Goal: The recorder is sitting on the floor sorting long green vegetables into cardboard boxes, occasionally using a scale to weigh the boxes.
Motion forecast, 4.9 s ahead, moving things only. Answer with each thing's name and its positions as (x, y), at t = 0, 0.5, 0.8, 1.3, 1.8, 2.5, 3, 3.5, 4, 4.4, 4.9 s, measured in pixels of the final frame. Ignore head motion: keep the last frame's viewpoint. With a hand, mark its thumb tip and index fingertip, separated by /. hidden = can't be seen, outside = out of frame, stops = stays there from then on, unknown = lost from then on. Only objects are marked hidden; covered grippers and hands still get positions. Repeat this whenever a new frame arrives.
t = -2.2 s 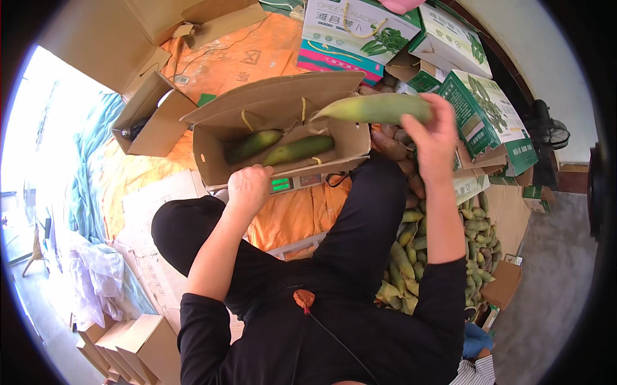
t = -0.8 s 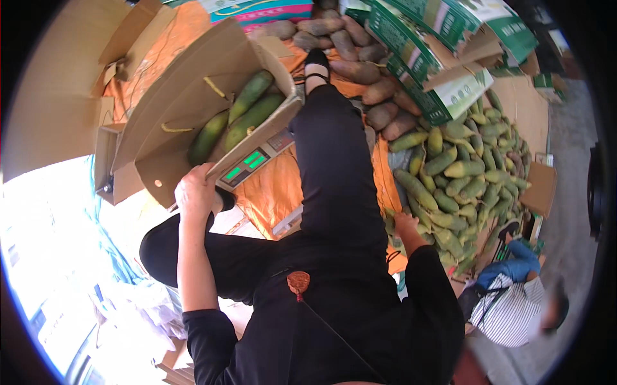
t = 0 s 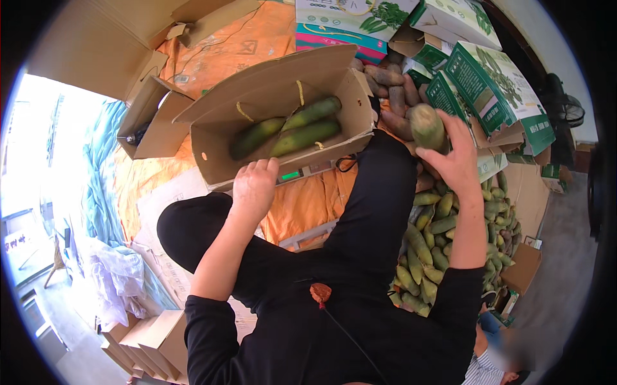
long green radish: (426, 128) (261, 139) (268, 155) (268, 155) (268, 155) (268, 155) (268, 155) (268, 155) (268, 155) hidden hidden
long green radish: (418, 244) (418, 244) (418, 244) (418, 244) (418, 244) (411, 240) (411, 229) (412, 114) (253, 121) (241, 133) (244, 137)
right hand: (422, 151)/(434, 115) (265, 149)/(249, 126) (254, 147)/(241, 129) (427, 158)/(429, 147) (390, 221)/(395, 215) (419, 251)/(422, 247) (409, 248)/(420, 239) (428, 148)/(439, 120) (289, 118)/(287, 113) (263, 125)/(266, 125) (261, 130)/(262, 128)

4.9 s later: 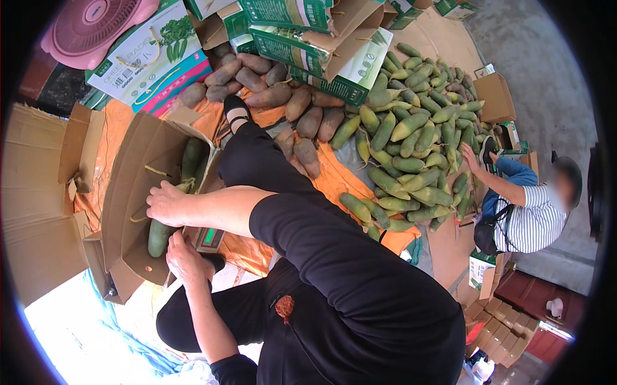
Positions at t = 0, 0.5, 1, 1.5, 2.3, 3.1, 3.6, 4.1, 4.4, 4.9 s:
long green radish: (162, 229) (176, 201) stops
long green radish: (355, 207) (355, 207) (355, 207) (355, 207) (350, 204) (276, 80) (168, 176) hidden hidden hidden
left hand: (186, 239)/(182, 234) (184, 239)/(179, 233) (182, 240)/(176, 233) (177, 241)/(169, 234) (180, 242)/(171, 234) (189, 242)/(185, 236) (185, 238)/(181, 232) (185, 238)/(178, 233) (182, 239)/(174, 233) (179, 243)/(171, 235)
right hand: (163, 216)/(163, 214) (196, 159)/(187, 146) (360, 203)/(359, 196) (367, 239)/(365, 231) (348, 205)/(349, 195) (276, 103)/(282, 58) (151, 167)/(143, 132) (357, 147)/(357, 143) (374, 211)/(376, 208) (407, 188)/(401, 188)

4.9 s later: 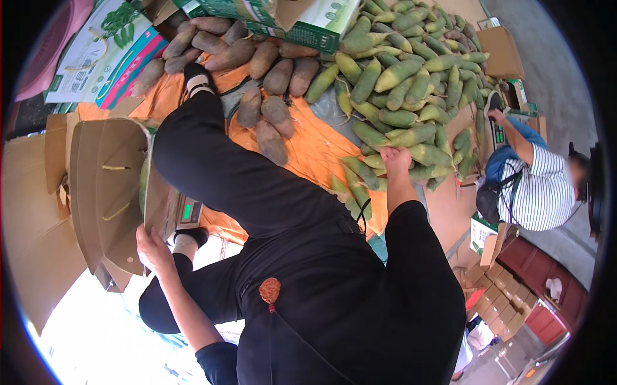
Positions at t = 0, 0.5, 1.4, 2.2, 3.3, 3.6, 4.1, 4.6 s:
long green radish: (384, 161) (426, 151) (166, 38) (161, 190) stops
long green radish: (359, 195) (359, 195) (359, 195) (359, 195) (361, 167) (359, 165) (300, 96) (223, 58)
left hand: (151, 230)/(143, 224) (157, 229)/(152, 223) (158, 225)/(156, 223) (157, 224)/(150, 220) (157, 228)/(150, 221) (157, 231)/(151, 225) (160, 230)/(152, 222) (140, 261)/(127, 249)
right hand: (400, 144)/(394, 143) (414, 122)/(405, 129) (176, 93)/(155, 54) (249, 74)/(244, 58) (367, 183)/(378, 172) (363, 184)/(370, 168) (323, 118)/(321, 94) (262, 75)/(255, 46)

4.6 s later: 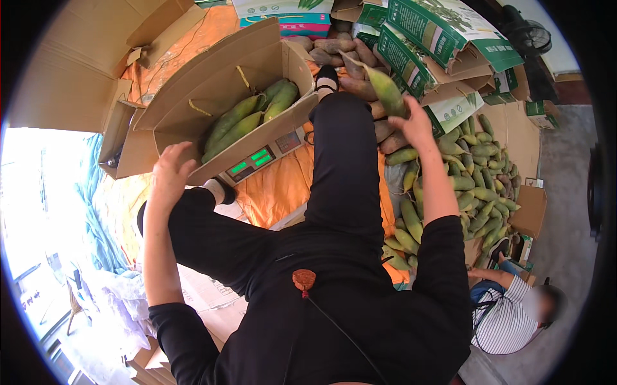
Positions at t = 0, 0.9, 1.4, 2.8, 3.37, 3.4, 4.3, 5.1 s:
cardboard gift box with yellow handles: (231, 106) (228, 110) (228, 110) (108, 230) (220, 310) stops
long green radish: (386, 91) (279, 105) (279, 105) (279, 105) (279, 105) (279, 105) hidden hidden
left hand: (191, 164)/(188, 145) (165, 149)/(165, 149) (179, 151)/(172, 141) (101, 253)/(106, 245) (200, 340)/(201, 337) (204, 341)/(205, 338) (147, 312)/(143, 309) (120, 229)/(113, 217)
right hand: (392, 122)/(400, 101) (358, 71)/(356, 64) (304, 68)/(307, 57) (135, 123)/(135, 109) (206, 295)/(212, 289) (211, 297)/(217, 290) (314, 22)/(314, 16) (439, 57)/(445, 59)

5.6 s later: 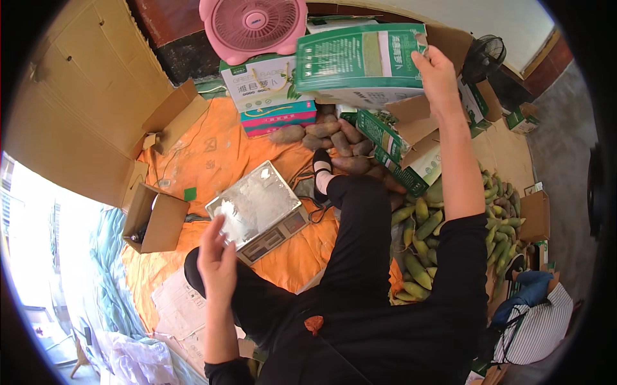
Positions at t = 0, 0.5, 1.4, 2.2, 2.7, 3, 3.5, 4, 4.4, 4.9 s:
green and white cardboard gift box: (371, 65) (247, 169) (222, 193) (235, 193) (235, 195) (236, 192) (234, 196) (236, 198) (225, 200) (234, 200)
long green radish: hidden hidden hidden (386, 245) (386, 245) (385, 239) (379, 239) (355, 158) (231, 187) hidden
left hand: (231, 244)/(216, 219) (221, 236)/(199, 221) (250, 248)/(248, 237) (236, 235)/(234, 228) (238, 237)/(236, 232) (239, 237)/(239, 232) (243, 238)/(242, 234) (242, 237)/(241, 238) (239, 239)/(238, 236) (236, 237)/(234, 232)
right hand: (413, 54)/(411, 55) (247, 121)/(252, 121) (264, 198)/(262, 200) (401, 185)/(400, 181) (389, 256)/(392, 253) (383, 250)/(392, 242) (378, 253)/(388, 244) (361, 179)/(365, 153) (258, 188)/(245, 170) (276, 182)/(272, 170)

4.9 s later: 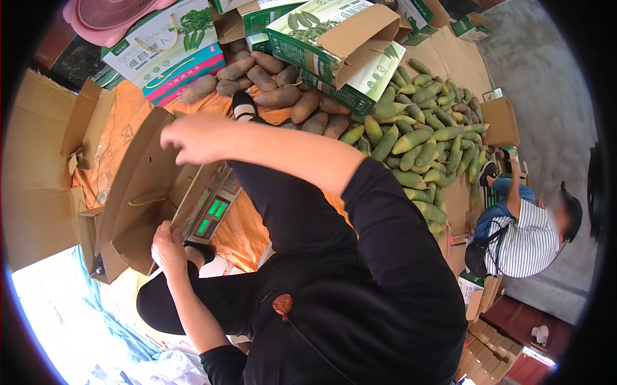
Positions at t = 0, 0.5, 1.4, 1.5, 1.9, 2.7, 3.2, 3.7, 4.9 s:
long green radish: (386, 142) (388, 143) (384, 149) (382, 152) (342, 146) (164, 184) (186, 167) stops
long green radish: hidden hidden hidden hidden hidden hidden (426, 146) (422, 150) (380, 134)
right hand: (182, 158)/(174, 146) (371, 152)/(375, 152) (376, 154)/(376, 157) (375, 159)/(374, 162) (352, 169)/(352, 157) (182, 162)/(173, 160) (196, 129)/(188, 115) (413, 153)/(420, 159) (389, 162)/(385, 156)

